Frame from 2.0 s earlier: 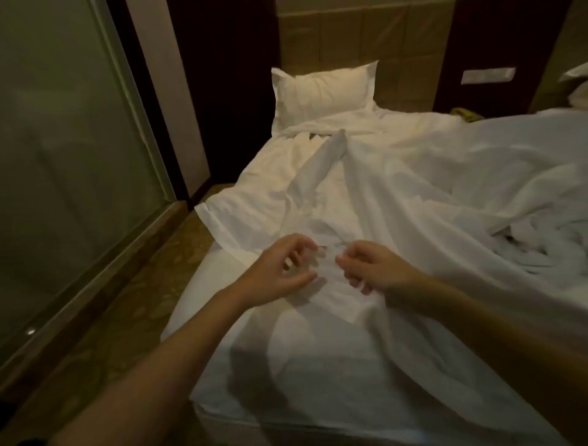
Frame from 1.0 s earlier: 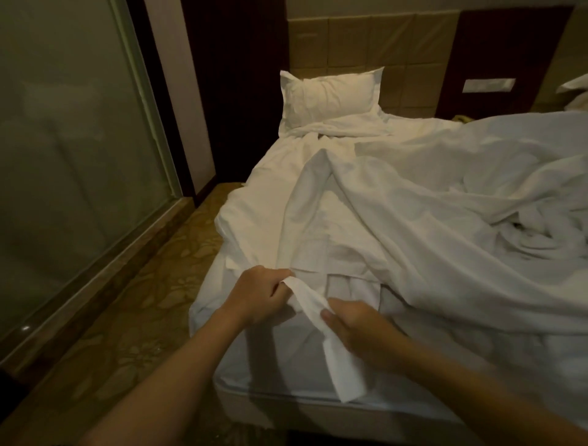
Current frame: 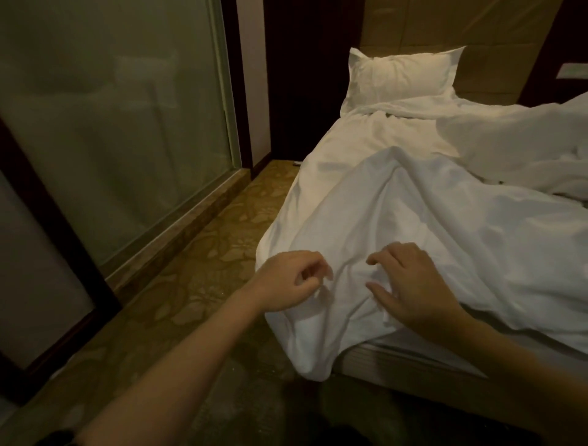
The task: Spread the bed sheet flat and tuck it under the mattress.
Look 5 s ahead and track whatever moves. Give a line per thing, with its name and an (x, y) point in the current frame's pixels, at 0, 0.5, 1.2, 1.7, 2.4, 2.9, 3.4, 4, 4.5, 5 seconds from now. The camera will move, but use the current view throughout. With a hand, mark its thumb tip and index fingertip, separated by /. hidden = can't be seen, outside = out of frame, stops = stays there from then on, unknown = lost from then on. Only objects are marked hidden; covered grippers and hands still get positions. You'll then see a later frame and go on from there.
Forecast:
white bed sheet: (432, 207) (470, 207) (484, 265) (504, 254) (517, 222) (569, 242) (562, 241) (530, 187) (510, 154) (544, 153)
left hand: (319, 278)/(329, 276) (356, 260)/(348, 250) (328, 332)/(332, 324) (426, 317)/(414, 297) (568, 313)/(533, 282) outside/(565, 337) outside/(574, 328) (567, 198)/(549, 168) (546, 194)/(550, 157) (567, 142)/(558, 142)
right hand: (366, 282)/(369, 265) (430, 264)/(435, 263) (433, 423)/(431, 415) (456, 357)/(457, 328) outside outside outside (579, 212)/outside (586, 157)/outside outside

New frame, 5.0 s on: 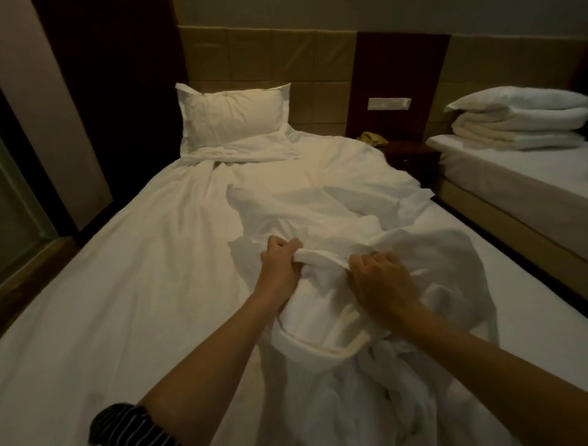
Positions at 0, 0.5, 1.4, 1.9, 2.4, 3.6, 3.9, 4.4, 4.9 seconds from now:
white bed sheet: (280, 276) (356, 257) (408, 251) (370, 256) (489, 264) (524, 304) (472, 343) outside (456, 436)
left hand: (302, 256)/(299, 251) (443, 239)/(441, 245) outside (525, 310)/(490, 277) outside outside outside outside outside
right hand: (348, 268)/(357, 277) (511, 268)/(509, 291) outside (539, 322)/(536, 312) outside outside outside outside outside

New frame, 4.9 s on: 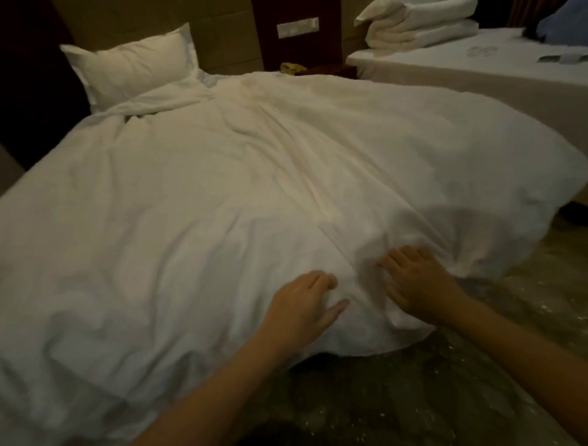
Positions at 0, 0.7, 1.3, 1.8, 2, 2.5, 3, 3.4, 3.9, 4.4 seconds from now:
white bed sheet: (257, 193) (201, 209) (156, 236) (120, 240) (109, 243) (88, 263) (69, 278) (69, 278) (77, 272) (17, 319)
left hand: (339, 302)/(327, 286) (198, 261)/(186, 280) (129, 348)/(124, 348) (86, 341)/(41, 333) (65, 336)/(51, 344) (41, 372)/(32, 384) outside outside outside outside
right hand: (372, 284)/(376, 267) (303, 274)/(311, 285) (248, 319)/(274, 319) (160, 371)/(164, 307) (162, 334)/(161, 309) (148, 351)/(155, 360) (94, 400)/(121, 382) outside (68, 440)/(59, 431) outside

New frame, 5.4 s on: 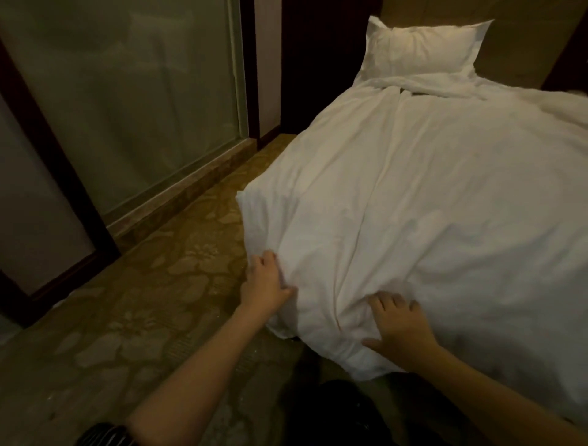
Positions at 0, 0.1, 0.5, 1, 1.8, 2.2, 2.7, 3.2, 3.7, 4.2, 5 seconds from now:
white bed sheet: (436, 207) (436, 207) (420, 194) (421, 201) (498, 215) (497, 206) (513, 218) (448, 212) (448, 212) (448, 212) outside
left hand: (298, 290)/(275, 258) (301, 300)/(275, 266) (271, 285)/(265, 287) (289, 280)/(272, 265) (431, 263)/(402, 244) (426, 256)/(405, 265) (450, 273)/(423, 279) outside outside outside outside
right hand: (363, 364)/(375, 314) (371, 380)/(381, 319) (376, 304)/(373, 306) (369, 309)/(373, 296) (499, 290)/(524, 319) (497, 274)/(488, 291) (517, 292)/(530, 313) outside outside outside outside

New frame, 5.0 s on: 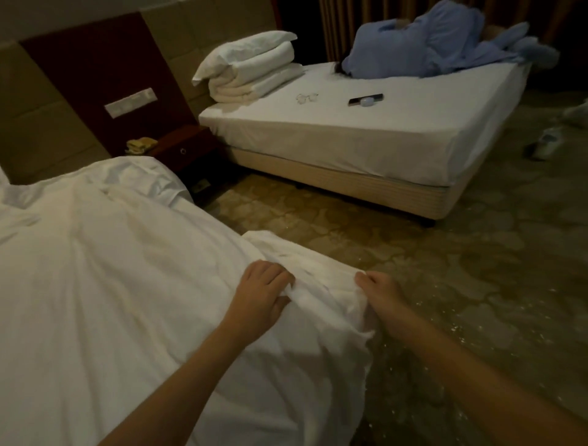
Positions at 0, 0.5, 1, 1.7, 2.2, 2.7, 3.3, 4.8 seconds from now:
white bed sheet: (138, 303) (202, 293) (232, 272) (142, 291) stops
left hand: (286, 283)/(290, 273) (322, 296)/(333, 282) (340, 223)/(343, 218) (343, 283)/(345, 265) (311, 293)/(305, 269) (270, 256)/(269, 232) (289, 121)/(287, 117) (175, 127)/(166, 134)
right hand: (362, 267)/(353, 276) (450, 307)/(438, 320) (488, 228)/(476, 246) (405, 294)/(409, 303) (326, 288)/(330, 290) (281, 264)/(287, 255) (321, 99)/(317, 100) (180, 121)/(172, 129)

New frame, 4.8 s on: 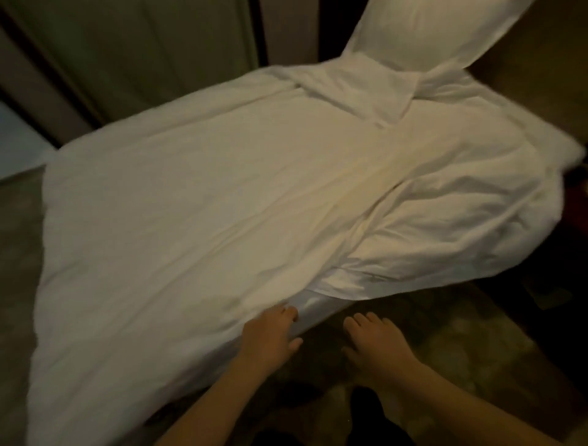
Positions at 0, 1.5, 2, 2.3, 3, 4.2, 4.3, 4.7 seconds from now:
white bed sheet: (257, 202) (278, 249) (293, 249) (287, 257) (265, 277) (289, 325) (284, 330) (283, 342)
left hand: (306, 330)/(301, 309) (314, 312)/(310, 290) (346, 331)/(347, 328) (354, 348)/(350, 341) (302, 362)/(301, 373) outside outside outside
right hand: (336, 338)/(337, 317) (347, 306)/(340, 304) (373, 340)/(366, 323) (376, 349)/(368, 341) (349, 368)/(351, 353) outside/(392, 438) outside/(386, 434) outside/(386, 435)

